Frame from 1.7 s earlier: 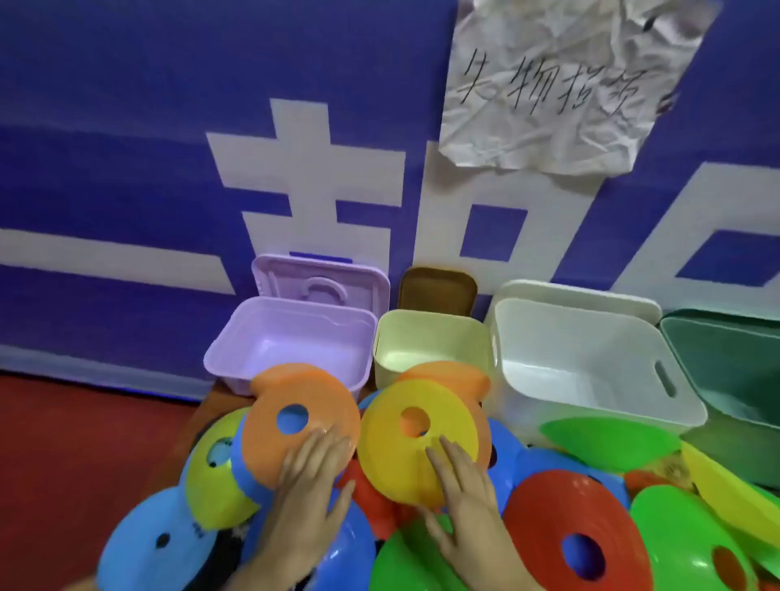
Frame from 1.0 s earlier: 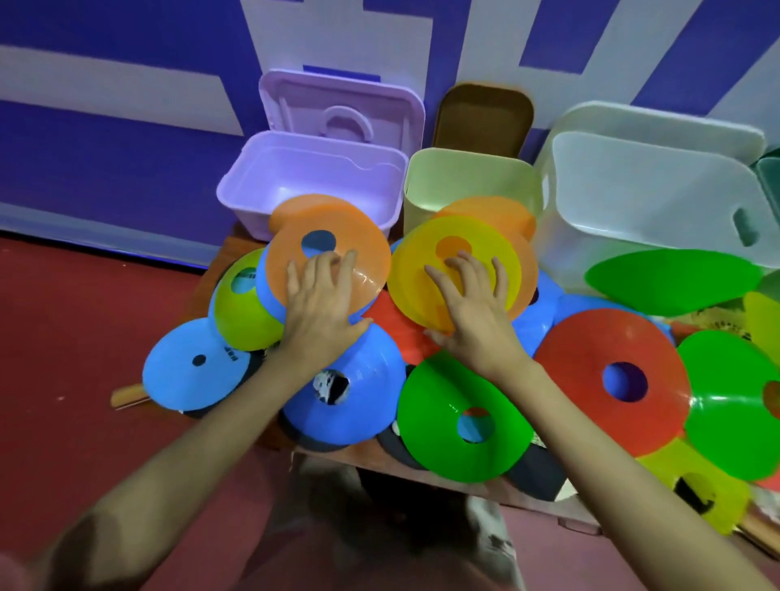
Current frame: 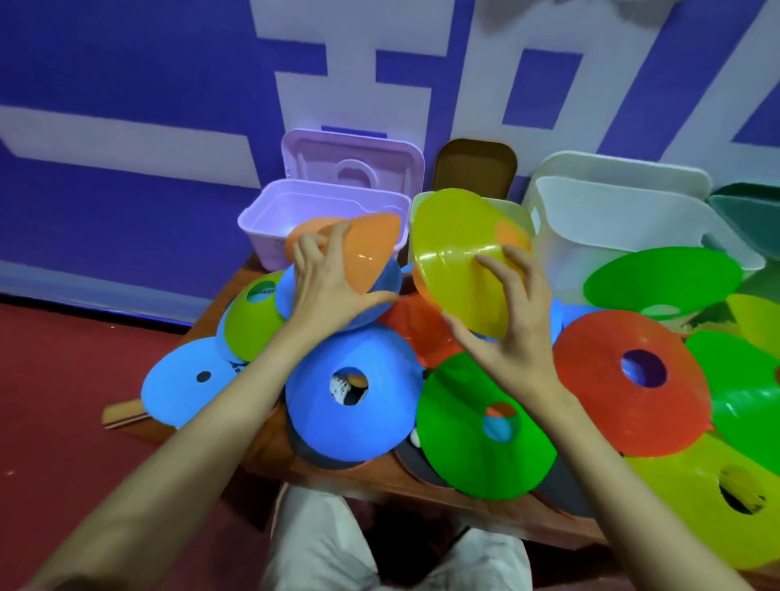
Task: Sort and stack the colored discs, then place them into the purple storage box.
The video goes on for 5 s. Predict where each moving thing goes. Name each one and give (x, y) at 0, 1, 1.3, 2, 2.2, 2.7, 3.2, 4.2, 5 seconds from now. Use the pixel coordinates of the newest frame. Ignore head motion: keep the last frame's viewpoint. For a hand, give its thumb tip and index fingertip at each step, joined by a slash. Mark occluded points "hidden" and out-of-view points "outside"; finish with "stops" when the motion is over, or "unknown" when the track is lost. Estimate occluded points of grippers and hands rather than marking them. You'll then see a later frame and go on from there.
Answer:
orange disc cone: (356, 253) (268, 294) hidden hidden hidden hidden hidden hidden hidden
yellow disc cone: (469, 260) (358, 309) (317, 322) (266, 316) (257, 317) (277, 313) hidden hidden hidden
blue disc cone: (341, 299) (341, 299) (341, 299) (335, 295) (340, 282) (357, 267) (382, 321) (365, 316) hidden
orange disc cone: (499, 270) (499, 270) (499, 270) (499, 270) (499, 270) (499, 270) (499, 270) (413, 265) (289, 289)
left hand: (402, 295)/(347, 223) (261, 290)/(303, 280) (227, 316)/(288, 306) (183, 323)/(233, 303) (167, 328)/(224, 304) (206, 313)/(253, 297) (312, 299)/(345, 294) (304, 289)/(338, 282) (218, 288)/(259, 280)
right hand: (447, 309)/(481, 257) (428, 283)/(414, 302) (382, 297)/(387, 283) (380, 300)/(396, 306) (405, 282)/(397, 283) (439, 283)/(434, 275) (466, 287)/(465, 275) (483, 302)/(489, 287) (379, 253)/(380, 227)

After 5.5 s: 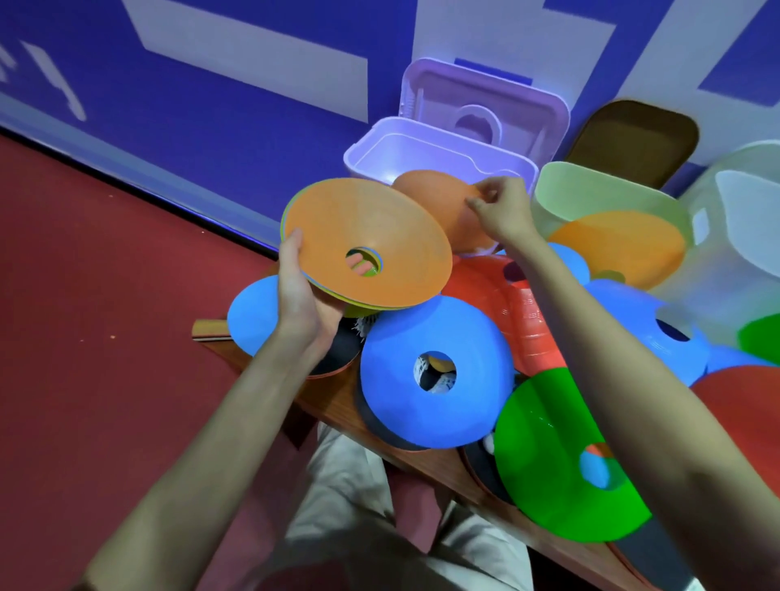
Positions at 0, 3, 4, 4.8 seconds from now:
orange disc cone: (445, 210) (393, 339) hidden hidden
blue disc cone: (436, 372) (535, 306) (482, 189) (448, 179)
left hand: (303, 231)/(340, 231) (331, 305)/(379, 299) (422, 162)/(442, 164) (404, 168)/(400, 161)
right hand: (470, 198)/(471, 194) (634, 324)/(558, 349) (537, 203)/(548, 190) (495, 190)/(500, 186)

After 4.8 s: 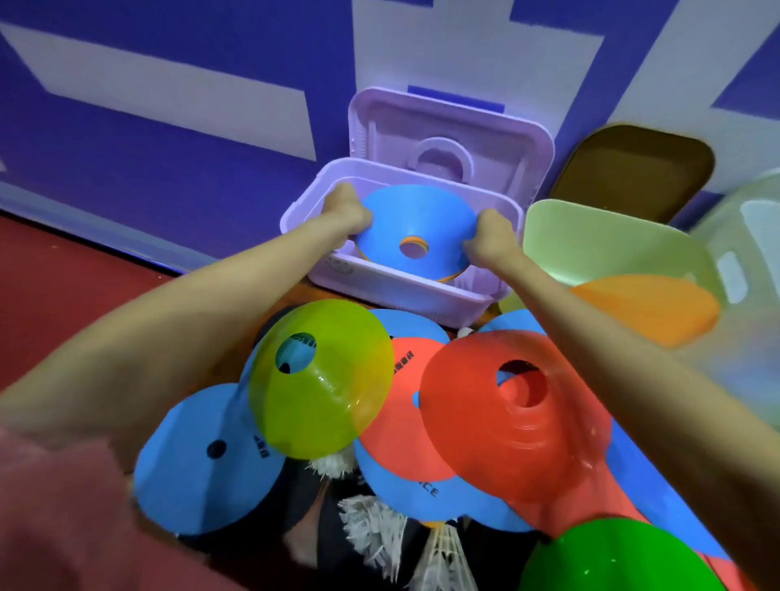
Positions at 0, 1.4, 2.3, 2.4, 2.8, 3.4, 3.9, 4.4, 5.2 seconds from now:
blue disc cone: (416, 230) (418, 253) stops
yellow disc cone: (321, 378) (328, 366) (347, 326) (354, 323) (396, 487) hidden hidden hidden hidden
red disc cone: (512, 412) (509, 404) (554, 363) (542, 355) (503, 421) (489, 500) (467, 506) (427, 474) (406, 414)
green disc cone: (615, 561) (615, 561) (615, 561) (615, 561) (615, 561) (615, 561) (595, 558) (673, 577) (515, 425)
left hand: (361, 222)/(355, 214) (356, 443)/(308, 359) (273, 363)/(308, 327) (277, 342)/(314, 331) (378, 410)/(436, 410) (362, 515)/(446, 513) (334, 564)/(413, 516) (285, 560)/(360, 487) (393, 511)/(445, 463)
right hand: (474, 243)/(479, 235) (499, 467)/(509, 384) (696, 442)/(617, 423) (684, 423)/(641, 420) (624, 447)/(617, 443) outside outside outside outside

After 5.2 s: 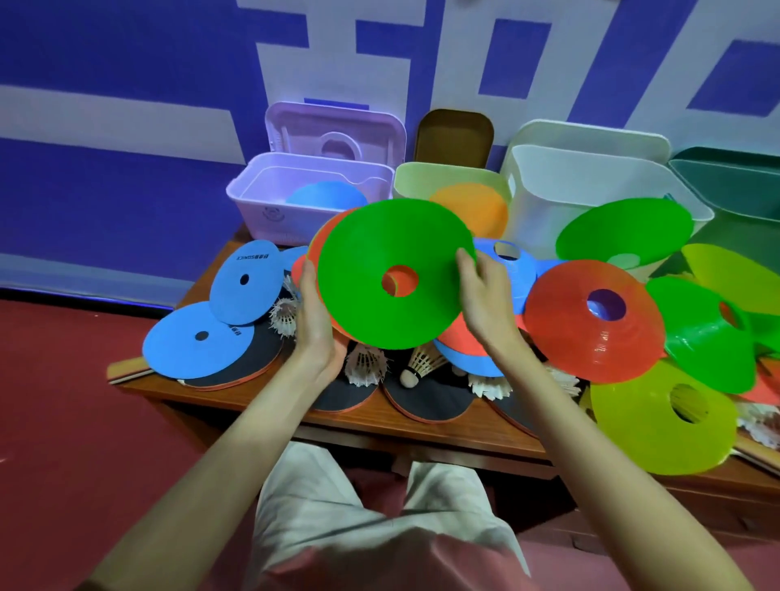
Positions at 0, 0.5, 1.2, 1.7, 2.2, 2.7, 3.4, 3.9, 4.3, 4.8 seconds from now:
green disc cone: (396, 273) (377, 266) (363, 250) (324, 224) hidden hidden hidden hidden hidden hidden
blue disc cone: (506, 271) (478, 271) (476, 208) (397, 235) (386, 231) (378, 230) (394, 253) hidden hidden hidden
orange disc cone: (470, 210) (470, 210) (470, 210) (470, 210) (470, 210) (454, 209) (407, 193) (428, 266) (446, 273) (469, 282)
left hand: (313, 261)/(341, 253) (310, 259)/(341, 254) (305, 242)/(329, 234) (323, 232)/(348, 225) (328, 221)/(354, 220) (326, 216)/(351, 214) (336, 228)/(364, 230) (359, 255)/(396, 259) (384, 264)/(416, 269) (399, 272)/(431, 274)
right hand: (457, 251)/(461, 276) (485, 274)/(497, 248) (456, 229)/(489, 191) (450, 216)/(464, 232) (447, 217)/(449, 210) (481, 202)/(479, 183) (464, 228)/(462, 229) (485, 294)/(476, 297) (543, 298)/(543, 280) (567, 333)/(587, 291)

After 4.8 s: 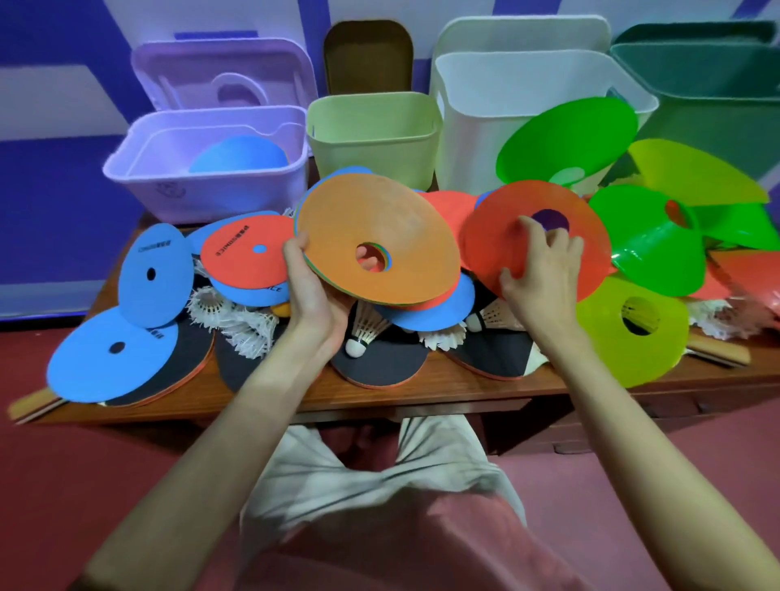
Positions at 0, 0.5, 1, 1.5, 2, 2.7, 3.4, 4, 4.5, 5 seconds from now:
orange disc cone: (378, 238) (353, 224) hidden hidden hidden hidden hidden hidden hidden hidden
red disc cone: (536, 241) (465, 178) (393, 229) (429, 203) (420, 191) (314, 141) hidden hidden hidden hidden
green disc cone: (567, 141) (567, 141) (567, 141) (567, 141) (551, 138) (322, 185) (220, 116) (223, 136) (234, 161) (235, 156)
left hand: (311, 236)/(354, 231) (291, 225)/(335, 224) (315, 214)/(352, 207) (354, 181)/(398, 184) (347, 169)/(391, 172) (248, 186)/(289, 180) (112, 101)/(175, 92) (170, 150)/(159, 141) (184, 156)/(183, 153) (253, 174)/(257, 154)
right hand: (513, 268)/(528, 217) (479, 188)/(488, 147) (462, 207)/(457, 221) (577, 166)/(573, 97) (577, 117)/(573, 90) (385, 198)/(388, 192) (281, 117)/(287, 118) (263, 128)/(264, 130) (268, 142)/(275, 134) (351, 176)/(351, 143)

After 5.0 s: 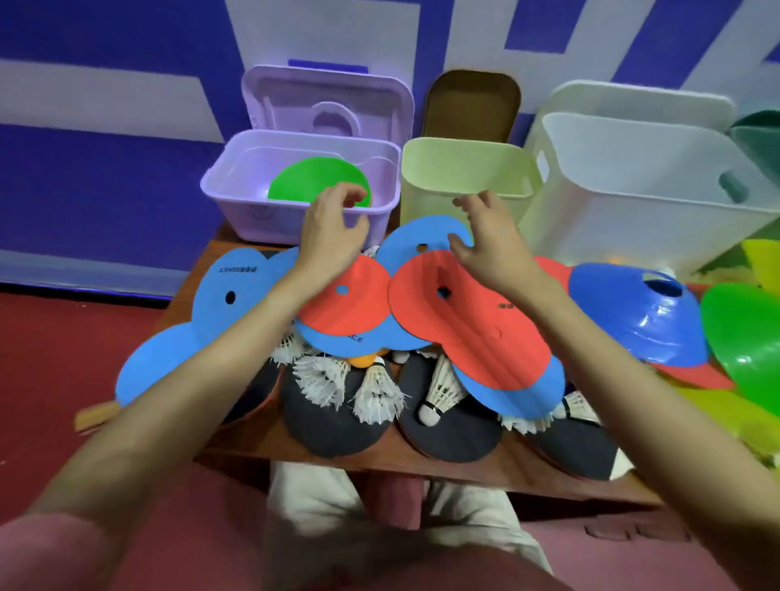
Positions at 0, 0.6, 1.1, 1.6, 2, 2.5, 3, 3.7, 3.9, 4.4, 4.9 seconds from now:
blue disc cone: (639, 313) (639, 313) (639, 313) (606, 311) (623, 246) (496, 195) (513, 359) hidden hidden hidden hidden
green disc cone: (743, 347) (743, 347) (737, 339) (735, 333) (743, 278) (617, 228) (544, 281) (553, 305) (542, 291) (533, 264) hidden
yellow disc cone: (731, 420) (731, 420) (731, 420) (731, 420) (731, 420) (731, 420) (731, 420) (729, 448) (760, 474) (773, 308) (622, 290)
left hand: (358, 220)/(363, 199) (556, 315)/(574, 287) (632, 349)/(681, 302) (624, 361)/(680, 303) (655, 294)/(672, 221) (535, 169)/(528, 175) (508, 255)/(539, 268) (523, 293)/(554, 301) (512, 285)/(541, 290) (509, 254)/(533, 255) (550, 250)/(589, 260)
right hand: (456, 236)/(460, 202) (698, 346)/(712, 315) (731, 365)/outside (711, 341)/outside (772, 296)/outside (763, 263)/(722, 237) (662, 308)/(679, 296) (725, 453)/(762, 437) (722, 423)/outside outside (737, 280)/(702, 301)

